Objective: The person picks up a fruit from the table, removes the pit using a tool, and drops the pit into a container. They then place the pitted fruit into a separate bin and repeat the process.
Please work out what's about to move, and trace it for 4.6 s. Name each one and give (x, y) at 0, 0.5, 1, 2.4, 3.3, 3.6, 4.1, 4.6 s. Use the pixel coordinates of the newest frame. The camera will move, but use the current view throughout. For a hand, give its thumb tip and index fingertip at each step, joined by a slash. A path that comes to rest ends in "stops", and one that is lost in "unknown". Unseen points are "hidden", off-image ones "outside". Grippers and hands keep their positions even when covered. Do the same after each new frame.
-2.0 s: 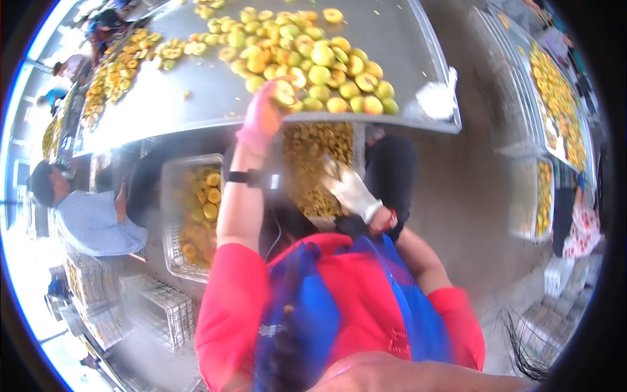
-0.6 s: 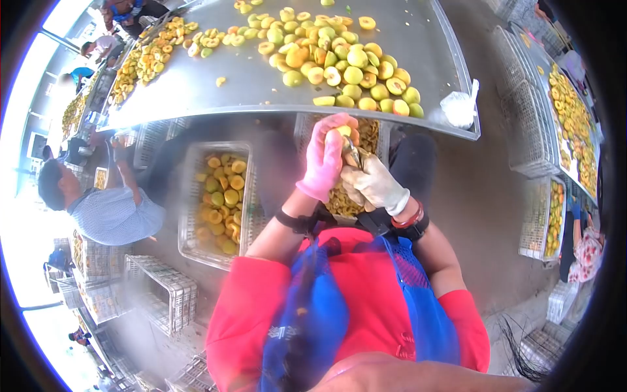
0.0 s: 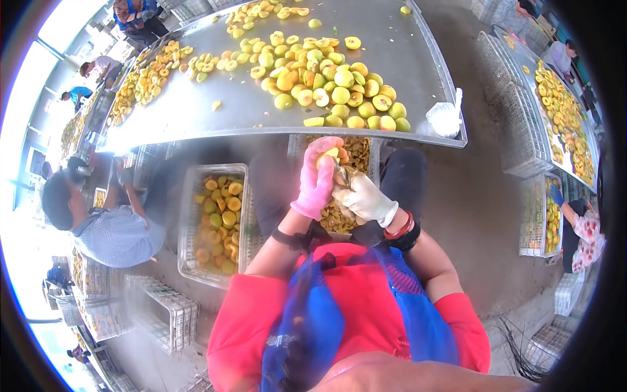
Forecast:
metal pitting tool: (341, 175) (339, 189) (335, 188) (324, 161) (327, 182) (334, 187) (336, 193) (330, 184)
yellow peach half: (330, 156) (338, 170) (234, 169) hidden hidden hidden hidden hidden
yellow peach half: (305, 97) (305, 97) (305, 97) (304, 148) (318, 166) (327, 167) (335, 175) (258, 161)
left hand: (330, 161)/(333, 145) (321, 159)/(341, 157) (220, 162)/(227, 158) (302, 141)/(308, 128) (299, 155)/(321, 153) (312, 163)/(325, 156) (325, 165)/(340, 168) (231, 157)/(246, 152)
right hand: (333, 193)/(328, 192) (330, 206)/(333, 203) (332, 204)/(339, 205) (323, 176)/(328, 162) (321, 204)/(318, 199) (321, 204)/(329, 203) (326, 212)/(336, 206) (325, 198)/(329, 200)

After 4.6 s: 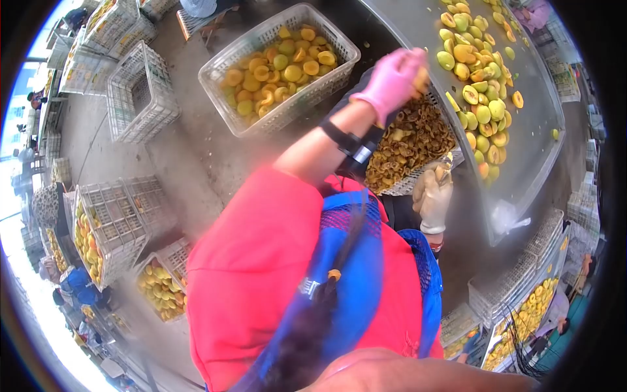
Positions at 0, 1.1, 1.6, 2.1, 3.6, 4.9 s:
metal pitting tool: (444, 167) (430, 161) (470, 162) (459, 163) (448, 167) (430, 146)
yellow-green peach half: (446, 61) hidden (483, 131) (476, 155) (464, 155) hidden
left hand: (416, 52)/(424, 64) (455, 77)/(455, 57) (488, 127)/(495, 121) (486, 143)/(488, 145) (479, 116)/(476, 161) (378, 26)/(365, 13)
right hand: (428, 169)/(428, 172) (422, 166)/(428, 166) (457, 163)/(459, 163) (442, 170)/(447, 164) (434, 177)/(437, 164) (420, 164)/(440, 155)

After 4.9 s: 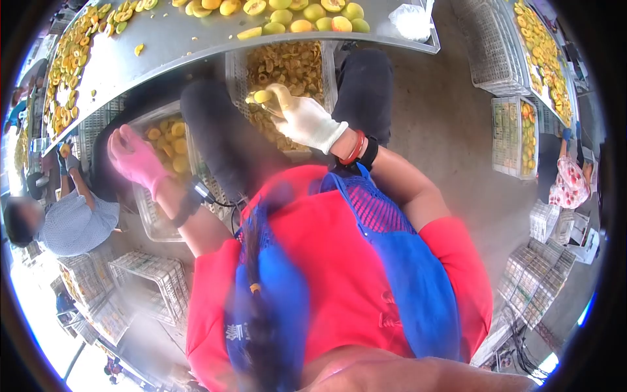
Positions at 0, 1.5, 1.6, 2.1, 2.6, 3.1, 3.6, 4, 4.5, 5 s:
metal pitting tool: (261, 99) (288, 80) (289, 81) (290, 87) (320, 64) (302, 76) (293, 79) (293, 81) (285, 89) (287, 100)
yellow peach half: (250, 33) (277, 64) (279, 66) (285, 69) (286, 51) (284, 59) (281, 60) (283, 61) (278, 67) (285, 81)
left hand: (129, 122)/(121, 125) (251, 52)/(269, 44) (253, 55)/(277, 50) (261, 56)/(284, 56) (281, 57)/(268, 28) (256, 48)/(266, 35) (265, 61)/(276, 37) (269, 62)/(283, 41) (237, 53)/(283, 50) (260, 56)/(291, 63)
right hand: (275, 117)/(274, 90) (288, 100)/(300, 84) (288, 104)/(300, 87) (289, 111)/(293, 93) (306, 79)/(311, 65) (292, 99)/(290, 94) (287, 100)/(279, 95) (285, 109)/(283, 108) (279, 112)/(281, 93) (278, 122)/(283, 124)

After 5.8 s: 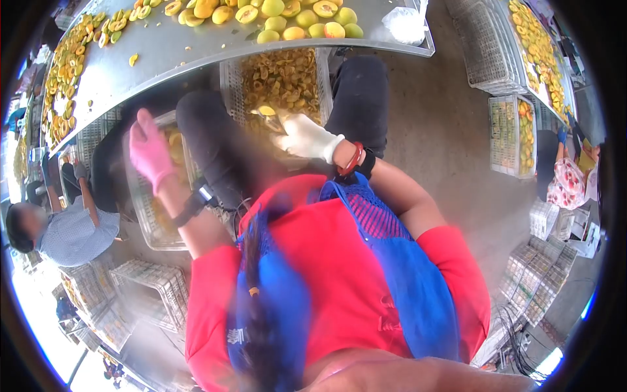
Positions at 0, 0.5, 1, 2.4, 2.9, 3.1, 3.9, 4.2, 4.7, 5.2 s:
metal pitting tool: (270, 119) (277, 102) (282, 84) (286, 92) (263, 93) (264, 96) (264, 108) (266, 119) (261, 132) (273, 107)
yellow peach half: (247, 14) (247, 14) (253, 20) (258, 83) (235, 87) (241, 85) (252, 88) (257, 95) (210, 100) hidden
left hand: (146, 112)/(150, 118) (239, 18)/(219, 20) (259, 20)/(246, 17) (243, 67)/(246, 63) (194, 75)/(237, 62) (205, 76)/(243, 62) (224, 76)/(256, 66) (245, 87)/(263, 77) (170, 91)/(216, 75) (143, 121)/(136, 122)
right hand: (272, 133)/(274, 119) (283, 124)/(281, 94) (281, 99)/(287, 85) (268, 101)/(271, 88) (261, 113)/(269, 101) (254, 119)/(258, 101) (262, 135)/(258, 136) (264, 145)/(269, 147) (261, 154)/(263, 149) (279, 122)/(282, 110)

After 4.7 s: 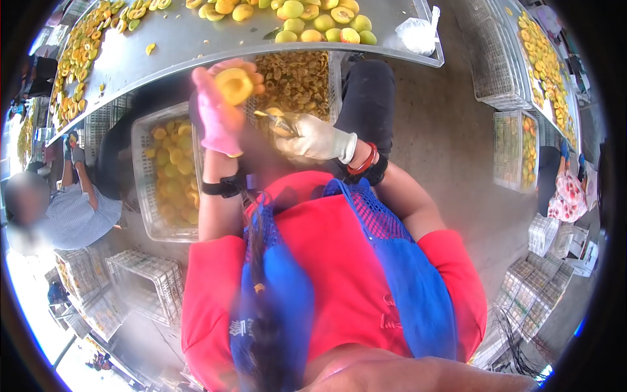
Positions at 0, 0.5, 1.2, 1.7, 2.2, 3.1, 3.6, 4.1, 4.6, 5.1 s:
metal pitting tool: (277, 122) (289, 101) (377, 17) (327, 15) (324, 5) (331, 61) (329, 79) (325, 85) (299, 90) (294, 93)
yellow peach half: hidden hidden hidden (267, 4) outside (288, 71) (300, 90) (277, 72) (281, 74) (284, 77)
left hand: (195, 72)/(239, 64) (160, 104)/(152, 105) outside (270, 12)/outside outside (281, 73)/(271, 41) (286, 84)/(292, 69) (261, 65)/(266, 52) (259, 62)/(272, 56) (265, 66)/(281, 61)
right hand: (276, 143)/(278, 139) (293, 116)/(298, 105) (374, 25)/(380, 30) (327, 23)/(327, 23) (322, 8)/(322, 3) (304, 77)/(307, 65) (303, 93)/(314, 80) (305, 100)/(320, 80) (293, 108)/(303, 96) (292, 116)/(295, 98)

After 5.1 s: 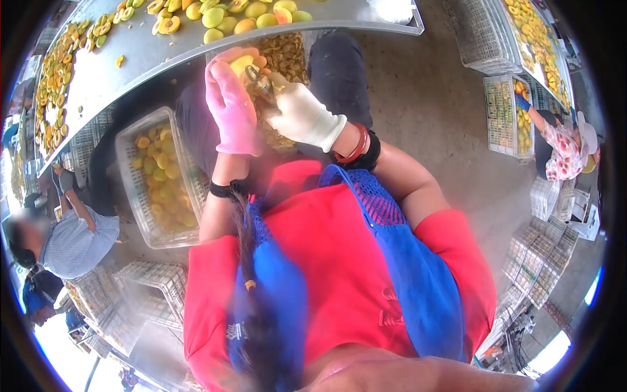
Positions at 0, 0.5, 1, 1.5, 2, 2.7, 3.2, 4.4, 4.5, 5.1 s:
metal pitting tool: (260, 82) (261, 87) (267, 101) (267, 110) (261, 121) (266, 112) (282, 108) (299, 71) (305, 57) (288, 67)
yellow peach half: (243, 69) (246, 71) (251, 81) (259, 83) (258, 99) hidden hidden hidden hidden hidden
yellow-orange peach half: hidden hidden hidden hidden hidden hidden hidden (246, 8) (252, 24) (244, 61)
left hand: (219, 62)/(239, 52) (220, 63)/(243, 56) (228, 72)/(252, 64) (238, 75)/(259, 69) (236, 87)/(260, 84) (122, 107)/(109, 111) (309, 20)/(300, 6) (243, 8)/(245, 4) (245, 23)/(252, 16) (216, 48)/(249, 41)
right hand: (261, 107)/(261, 87) (260, 113)/(256, 94) (264, 127)/(268, 125) (261, 133)/(269, 126) (260, 143)/(269, 137) (278, 127)/(264, 101) (290, 129)/(281, 112) (290, 81)/(295, 58) (293, 67)/(300, 47) (275, 76)/(286, 56)

